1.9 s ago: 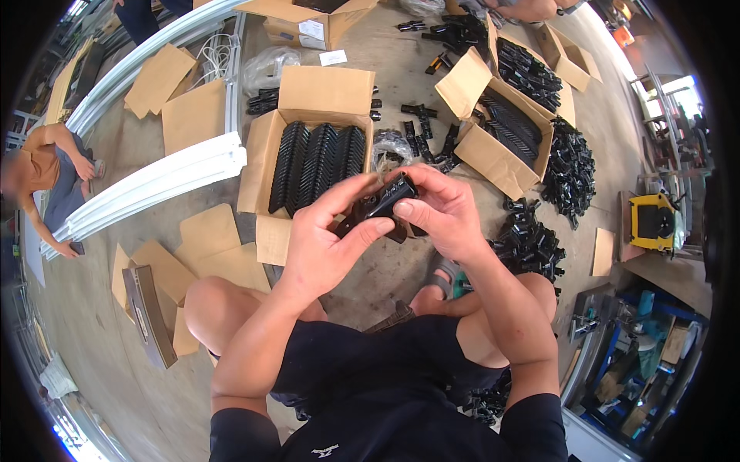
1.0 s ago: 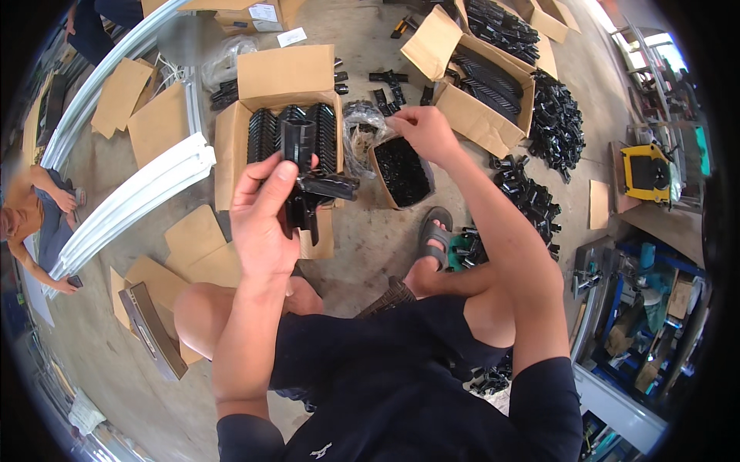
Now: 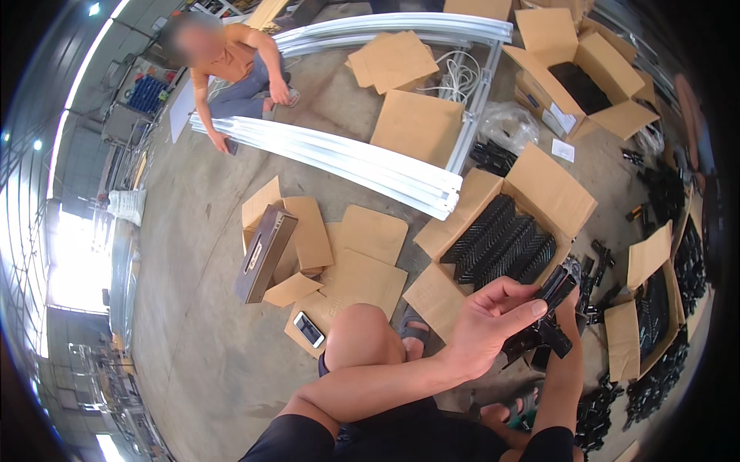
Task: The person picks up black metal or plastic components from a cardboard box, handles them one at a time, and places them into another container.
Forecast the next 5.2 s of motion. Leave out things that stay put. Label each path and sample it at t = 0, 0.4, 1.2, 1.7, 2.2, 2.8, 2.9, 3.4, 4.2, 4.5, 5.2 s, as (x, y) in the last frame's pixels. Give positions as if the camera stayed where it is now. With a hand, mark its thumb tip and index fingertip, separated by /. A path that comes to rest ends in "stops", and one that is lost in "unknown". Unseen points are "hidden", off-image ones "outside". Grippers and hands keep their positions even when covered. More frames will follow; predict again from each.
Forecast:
black T-shaped pipe connector: (548, 312) (539, 307) (553, 343) (548, 339) (552, 342) (553, 345) stops
left hand: (537, 307)/(537, 291) (531, 297)/(531, 286) (548, 336)/(551, 322) (546, 334)/(548, 319) (544, 339)/(547, 324) (547, 344)/(550, 330) stops
right hand: (560, 278)/(559, 278) (580, 270)/(581, 263) (568, 344)/(565, 338) (561, 341)/(559, 332) (567, 346)/(568, 341) (562, 353)/(560, 349) (561, 353)/(559, 350) (559, 352)/(557, 348) (564, 352)/(558, 350) (568, 355)/(566, 352) (563, 357)/(561, 356)

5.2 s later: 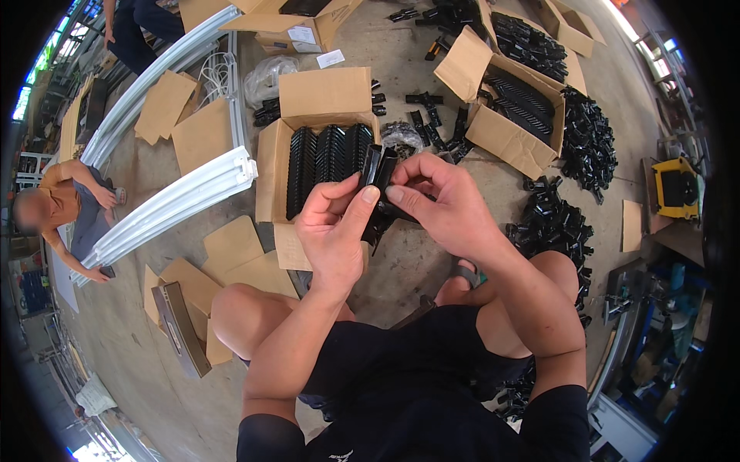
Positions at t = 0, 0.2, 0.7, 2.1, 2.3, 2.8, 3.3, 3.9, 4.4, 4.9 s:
black T-shaped pipe connector: (379, 189) (379, 189) (379, 189) (398, 169) (389, 195) (399, 202) (387, 180) (305, 144) (303, 137) (315, 144)
right hand: (393, 190)/(396, 192) (395, 187)/(399, 185) (396, 188)/(399, 184) (427, 150)/(411, 152) (414, 173)/(400, 176) (399, 223)/(394, 185) (382, 174)/(384, 149) (414, 141)/(414, 140) (406, 152)/(409, 152) (416, 137)/(413, 137)

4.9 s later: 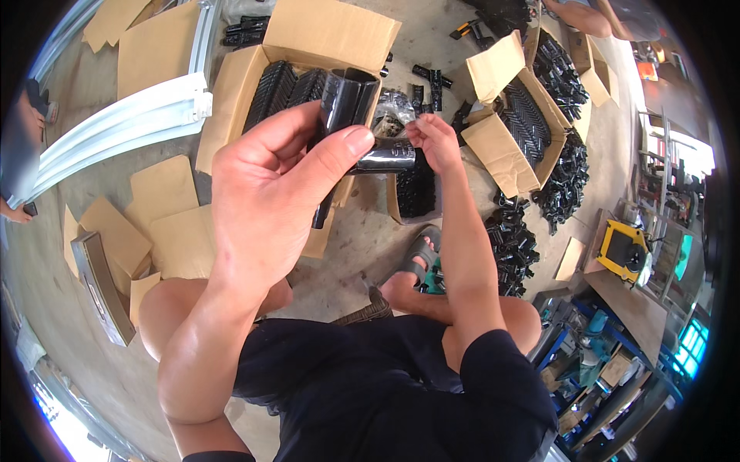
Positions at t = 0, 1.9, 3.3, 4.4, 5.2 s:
black T-shaped pipe connector: (354, 136) hidden (345, 173) (438, 225) (423, 219)
left hand: (359, 135)/(358, 112) (518, 101)/(490, 63) (373, 145)/(374, 116) (463, 216)/(464, 182) (434, 219)/(443, 182)
right hand: (420, 120)/(415, 117) (478, 145)/(477, 146) outside outside outside

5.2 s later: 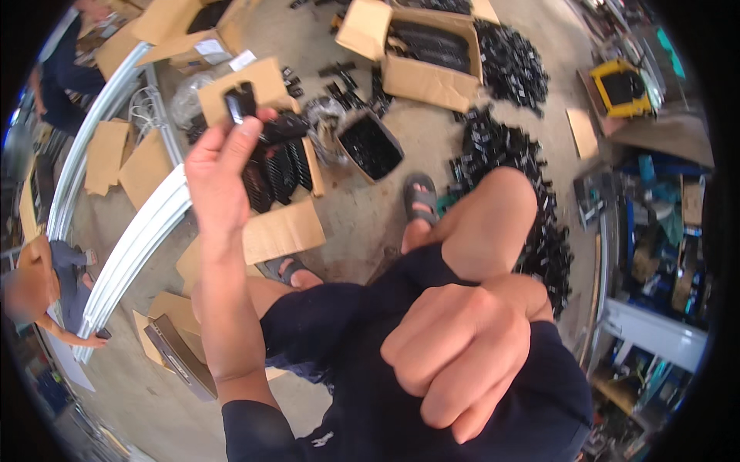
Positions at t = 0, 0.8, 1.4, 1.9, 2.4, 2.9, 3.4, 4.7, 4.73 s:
black T-shaped pipe connector: (257, 127) (313, 170) (316, 172) (307, 175) (306, 168) (309, 159) (305, 162) (301, 126) (307, 125)
left hand: (249, 121)/(260, 107) (319, 185)/(303, 168) (321, 189)/(308, 171) (316, 187)/(300, 170) (318, 179)/(308, 160) (309, 170)/(296, 150) (288, 151)/(289, 138) (294, 140)/(288, 131) (297, 135)/(289, 126)
right hand: (454, 440)/(436, 411) (352, 146)/(344, 146) (328, 178)/(313, 171) (320, 173)/(310, 155) (315, 165)/(304, 150) (308, 153)/(302, 143) (350, 124)/(340, 126) (319, 130)/(315, 126) (324, 126)/(320, 122)

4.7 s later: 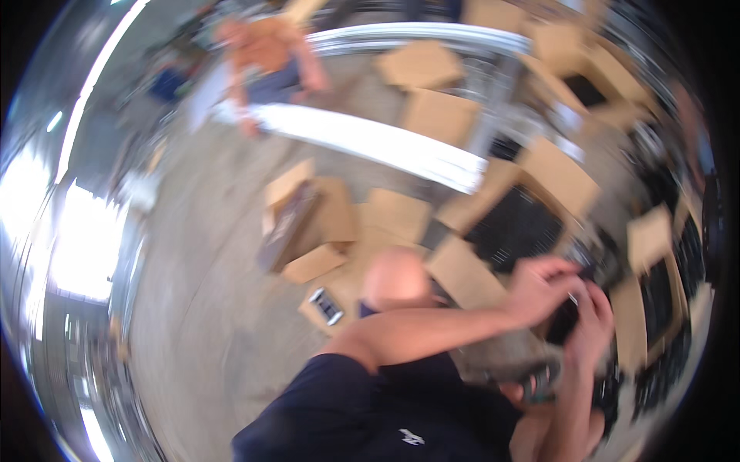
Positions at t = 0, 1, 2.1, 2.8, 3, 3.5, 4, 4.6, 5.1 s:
right hand: (583, 292)/(583, 284) (590, 282)/(585, 275) (591, 292)/(588, 287) (581, 298)/(577, 302) stops

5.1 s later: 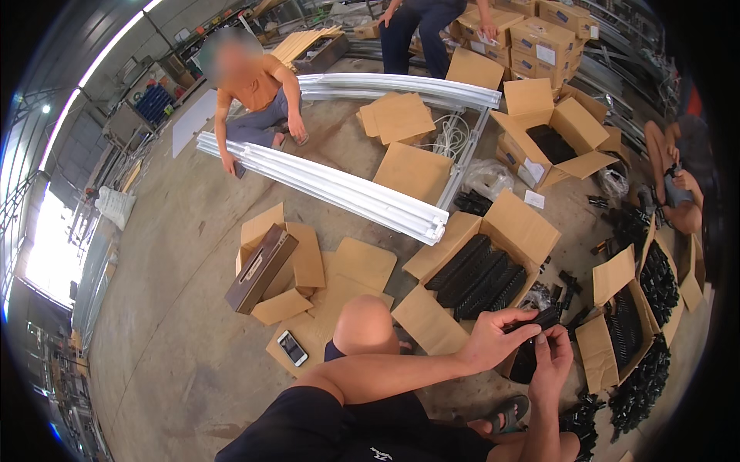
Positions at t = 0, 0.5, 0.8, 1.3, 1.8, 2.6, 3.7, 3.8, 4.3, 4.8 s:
right hand: (542, 335)/(542, 335) (542, 334)/(542, 337) (542, 334)/(542, 339) (544, 334)/(544, 337) (537, 341)/(541, 326) (532, 337)/(541, 322) (559, 331)/(563, 321) (559, 330)/(563, 320) (559, 328)/(563, 318) (563, 326)/(560, 318)

